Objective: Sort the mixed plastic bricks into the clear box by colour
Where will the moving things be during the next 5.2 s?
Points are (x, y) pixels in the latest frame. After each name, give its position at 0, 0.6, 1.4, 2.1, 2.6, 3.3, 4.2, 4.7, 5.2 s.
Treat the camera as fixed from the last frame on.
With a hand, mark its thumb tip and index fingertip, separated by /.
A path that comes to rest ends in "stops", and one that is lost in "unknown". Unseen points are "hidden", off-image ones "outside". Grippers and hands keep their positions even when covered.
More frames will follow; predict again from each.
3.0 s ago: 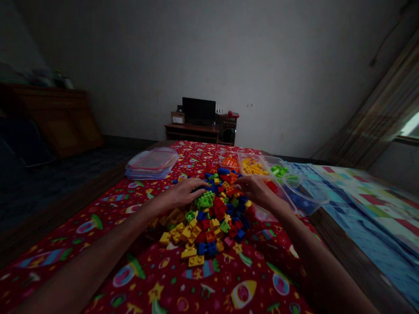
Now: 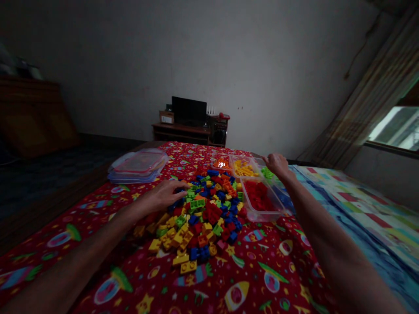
long green brick: (198, 204) (198, 204) (207, 195) (214, 187) (267, 172) hidden hidden hidden hidden
left hand: (189, 192)/(191, 191) (186, 188)/(190, 187) (178, 191)/(182, 189) (183, 201)/(180, 202) (189, 183)/(187, 185) (196, 186)/(195, 182) (182, 190)/(182, 192) (183, 193)/(184, 191) (194, 191)/(193, 188)
right hand: (262, 158)/(265, 162) (212, 195)/(212, 199) (210, 201)/(207, 198) (216, 193)/(217, 191) (264, 162)/(267, 164) (219, 190)/(221, 191) (274, 174)/(271, 169) (220, 203)/(218, 208) (214, 203)/(212, 203)

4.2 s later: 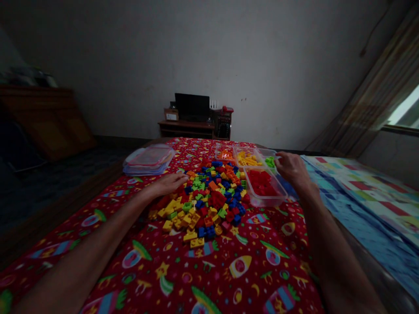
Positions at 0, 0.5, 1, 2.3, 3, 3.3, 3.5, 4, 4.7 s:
left hand: (189, 180)/(189, 182) (189, 183)/(191, 181) (199, 179)/(198, 177) (200, 201)/(208, 197) (209, 186)/(211, 182) (211, 184)/(212, 177) (208, 179)/(209, 177) (201, 180)/(204, 180) (174, 232)/(170, 196)
right hand: (276, 161)/(273, 157) (223, 190)/(222, 195) (218, 190)/(216, 190) (218, 189)/(216, 186) (215, 189)/(211, 184) (214, 191)/(208, 185) (220, 183)/(217, 180) (246, 151)/(246, 152) (213, 190)/(213, 195)

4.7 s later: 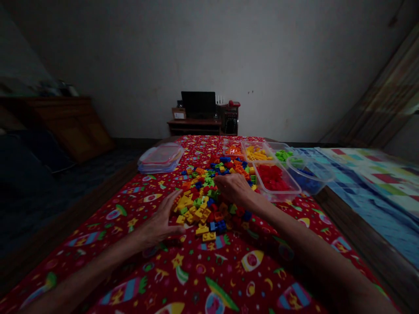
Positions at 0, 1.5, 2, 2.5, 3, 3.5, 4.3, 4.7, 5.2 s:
pile of mixed plastic bricks: (213, 196) (216, 189) (215, 184) (218, 193) stops
large red brick: hidden hidden hidden hidden hidden hidden (221, 182) (265, 155) hidden
left hand: (187, 225)/(181, 191) (229, 239)/(242, 226) (234, 207)/(242, 206) (222, 177)/(222, 172) (208, 173)/(214, 172) (188, 194)/(190, 196) (219, 177)/(220, 168) (207, 165)/(208, 165) (200, 180)/(208, 180)
right hand: (222, 185)/(222, 190) (239, 173)/(236, 176) (240, 170)/(238, 173) (240, 173)/(236, 171) (236, 178)/(236, 175) (236, 170)/(233, 164) (223, 184)/(215, 175) (265, 157)/(262, 154) (260, 160)/(257, 163)

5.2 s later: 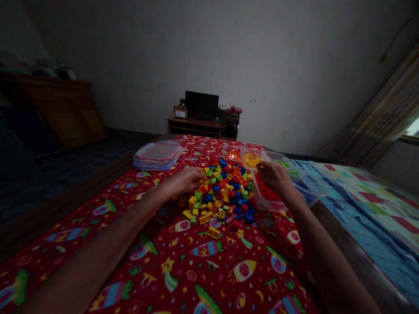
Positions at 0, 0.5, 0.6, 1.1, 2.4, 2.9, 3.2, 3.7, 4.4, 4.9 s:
left hand: (197, 183)/(205, 182) (202, 181)/(202, 182) (205, 181)/(205, 180) (219, 182)/(218, 180) (189, 163)/(191, 166) (183, 163)/(186, 165) (182, 166)/(185, 167) (188, 180)/(190, 178) (199, 179)/(203, 175) (208, 199)/(214, 201)
right hand: (260, 169)/(256, 171) (235, 184)/(232, 187) (232, 187)/(228, 189) (229, 180)/(226, 178) (249, 153)/(247, 151) outside/(159, 312) (205, 219)/(196, 210) (223, 180)/(217, 178) (225, 181)/(221, 184) (229, 181)/(225, 185)

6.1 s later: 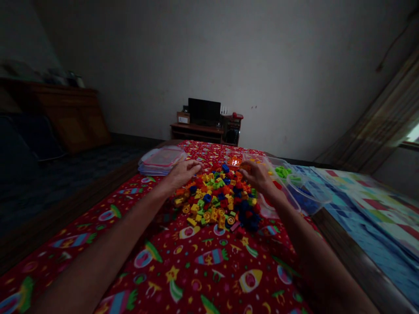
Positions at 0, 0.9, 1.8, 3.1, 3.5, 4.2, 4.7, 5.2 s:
left hand: (203, 167)/(204, 168) (176, 192)/(172, 195) (222, 171)/(230, 168) (195, 170)/(195, 175) (191, 173)/(193, 170) (211, 175)/(216, 177) (219, 182)/(219, 186) (218, 185)/(221, 188)

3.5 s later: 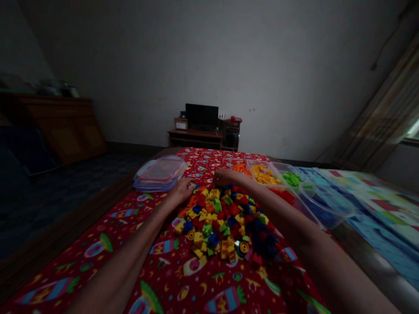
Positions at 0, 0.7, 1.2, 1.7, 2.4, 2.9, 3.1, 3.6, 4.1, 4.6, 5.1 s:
long red brick: hidden (248, 203) (248, 203) (248, 203) (248, 203) (248, 203) (248, 203) (243, 200) (273, 186) hidden hidden
left hand: (194, 186)/(195, 182) (217, 190)/(221, 191) (226, 199)/(226, 202) (226, 202)/(228, 204) (213, 195)/(218, 195) (214, 194)/(219, 195) (218, 195)/(222, 194) (227, 211)/(229, 210) (228, 207)/(229, 210) (228, 204)/(227, 205) (228, 215)/(231, 206)
right hand: (216, 183)/(215, 185) (241, 199)/(232, 195) (249, 175)/(243, 171) (249, 158)/(244, 156) (225, 177)/(223, 178) unknown

